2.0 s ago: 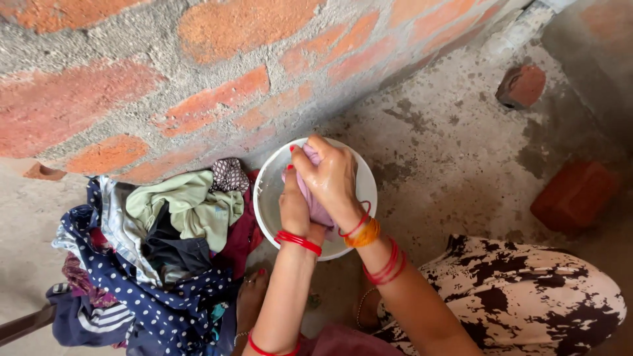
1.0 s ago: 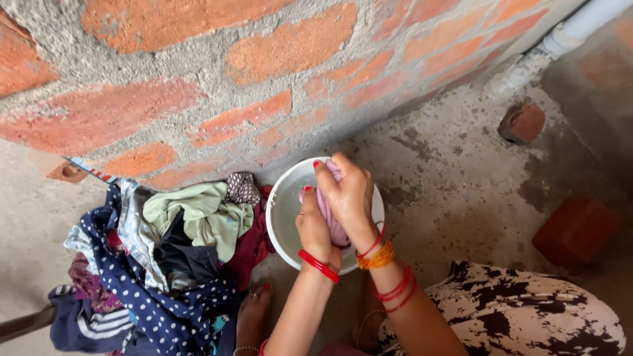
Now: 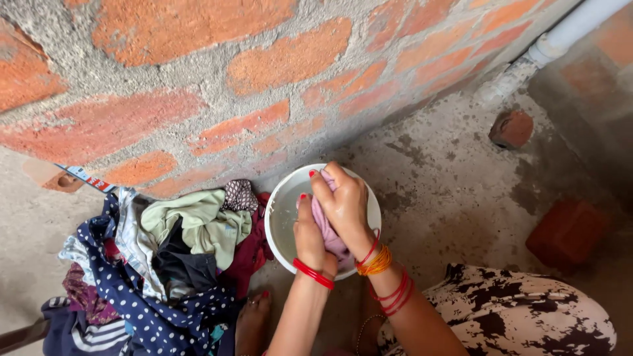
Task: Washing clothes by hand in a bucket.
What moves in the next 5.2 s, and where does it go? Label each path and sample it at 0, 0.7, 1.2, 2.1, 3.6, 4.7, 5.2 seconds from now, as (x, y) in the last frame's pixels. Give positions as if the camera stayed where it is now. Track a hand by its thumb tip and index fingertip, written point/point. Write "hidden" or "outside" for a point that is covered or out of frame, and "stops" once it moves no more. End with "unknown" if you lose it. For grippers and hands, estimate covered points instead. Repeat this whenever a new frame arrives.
pink cloth: (329, 220) (320, 212) (321, 229) (315, 209) (331, 217) (329, 237) (328, 216)
left hand: (300, 196)/(322, 194) (288, 188)/(288, 211) (306, 224)/(301, 211) (297, 176)/(297, 171) (319, 208)/(311, 190) (305, 225)/(306, 219) (304, 198)/(301, 194)
right hand: (314, 175)/(325, 184) (352, 210)/(350, 187) (322, 215)/(324, 216) (338, 220)/(339, 207) (351, 211)/(342, 191) (329, 212)/(321, 207) (340, 182)/(340, 181)

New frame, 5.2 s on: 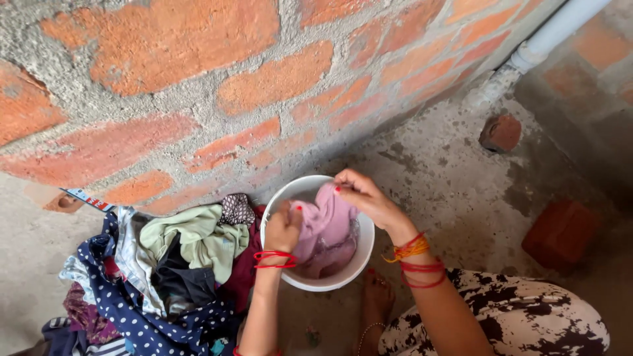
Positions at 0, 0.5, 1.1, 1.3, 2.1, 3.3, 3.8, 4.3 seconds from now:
pink cloth: (324, 227) (325, 252) (313, 228) (329, 247) (309, 224) (320, 247) (308, 240) (308, 213)
left hand: (300, 211)/(297, 207) (310, 207)/(328, 207) (293, 209)/(313, 217) (312, 219)/(331, 211) (291, 214)/(299, 227) (300, 207)/(324, 207) (295, 207)/(310, 212) (297, 202)/(310, 207)
right hand: (334, 194)/(334, 192) (308, 197)/(318, 208) (302, 234)/(313, 244) (313, 195)/(320, 205) (304, 234)/(309, 236) (304, 201)/(311, 210) (303, 211)/(313, 219) (303, 229)/(314, 236)

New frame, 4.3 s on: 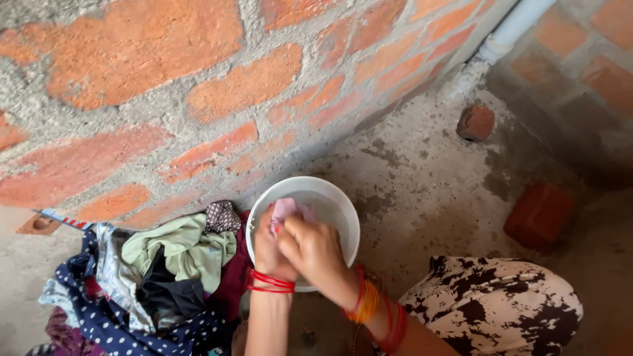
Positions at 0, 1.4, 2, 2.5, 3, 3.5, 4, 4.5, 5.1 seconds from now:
pink cloth: (287, 216) (296, 216) (292, 237) (314, 222) (303, 222) (304, 217) (307, 224) (309, 255) (279, 225)
left hand: (277, 205)/(290, 209) (259, 171)/(291, 167) (299, 265)/(293, 243) (305, 224)/(302, 214) (290, 215)/(295, 199) (283, 224)/(273, 218) (286, 221)/(270, 207) (288, 245)/(283, 241) (257, 199)/(280, 193)
right hand: (282, 232)/(294, 238) (314, 216)/(307, 206) (311, 232)/(309, 229) (325, 222)/(307, 203) (325, 215)/(325, 202) (333, 196)/(324, 189) (326, 204)/(310, 193) (302, 224)/(299, 222) (255, 207)/(268, 207)

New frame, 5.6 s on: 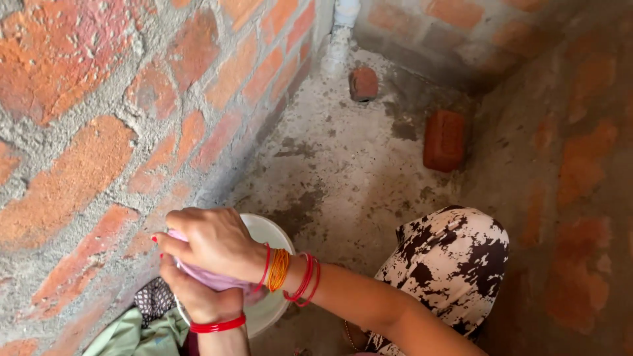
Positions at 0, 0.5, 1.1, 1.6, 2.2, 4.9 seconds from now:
pink cloth: (206, 271) (210, 268) (201, 283) (229, 259) (216, 275) outside
left hand: (163, 244)/(187, 236) (166, 243)/(203, 218) (134, 273)/(159, 265) (226, 267)/(201, 255) (191, 257)/(217, 245) outside
right hand: (153, 246)/(179, 244) (162, 234)/(196, 238) (211, 300)/(185, 268) (239, 265)/(236, 258) (222, 274)/(201, 272) unknown

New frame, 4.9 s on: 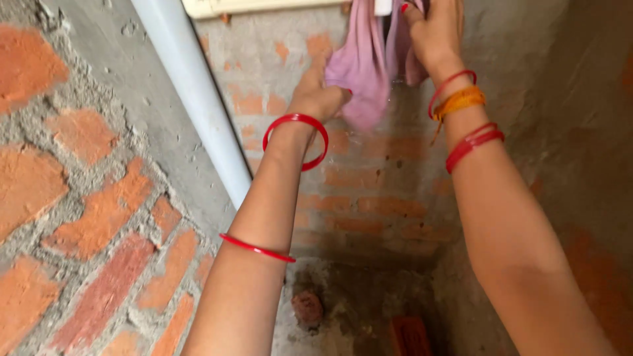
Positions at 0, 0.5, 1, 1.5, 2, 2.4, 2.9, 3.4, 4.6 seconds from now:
pink cloth: (371, 64) (361, 92) hidden hidden hidden hidden hidden hidden hidden
left hand: (348, 92)/(328, 45) outside/(257, 329) outside outside outside outside outside outside outside
right hand: (409, 4)/outside (328, 185)/(324, 168) outside outside outside outside outside outside outside

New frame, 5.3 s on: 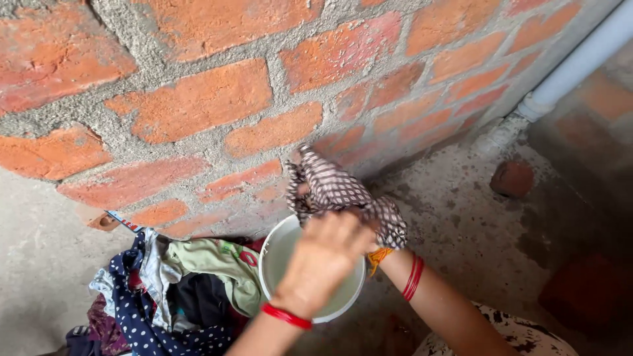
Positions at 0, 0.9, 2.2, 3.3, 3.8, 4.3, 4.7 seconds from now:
black-and-white patterned cloth: (341, 196) (292, 200) (283, 213) (325, 262) (323, 269) (336, 248) (333, 212)
left hand: (351, 247)/(368, 224) (276, 182)/(283, 163) (225, 188)/(218, 195) (316, 290)/(313, 272) (318, 271)/(318, 271) (340, 257)/(316, 232) (329, 209)/(321, 202)
right hand: (337, 217)/(331, 212) (314, 186)/(306, 159) (350, 177)/(348, 156) (337, 261)/(339, 260) (330, 256)/(323, 247) (337, 231)/(323, 228) (340, 251)/(321, 210)

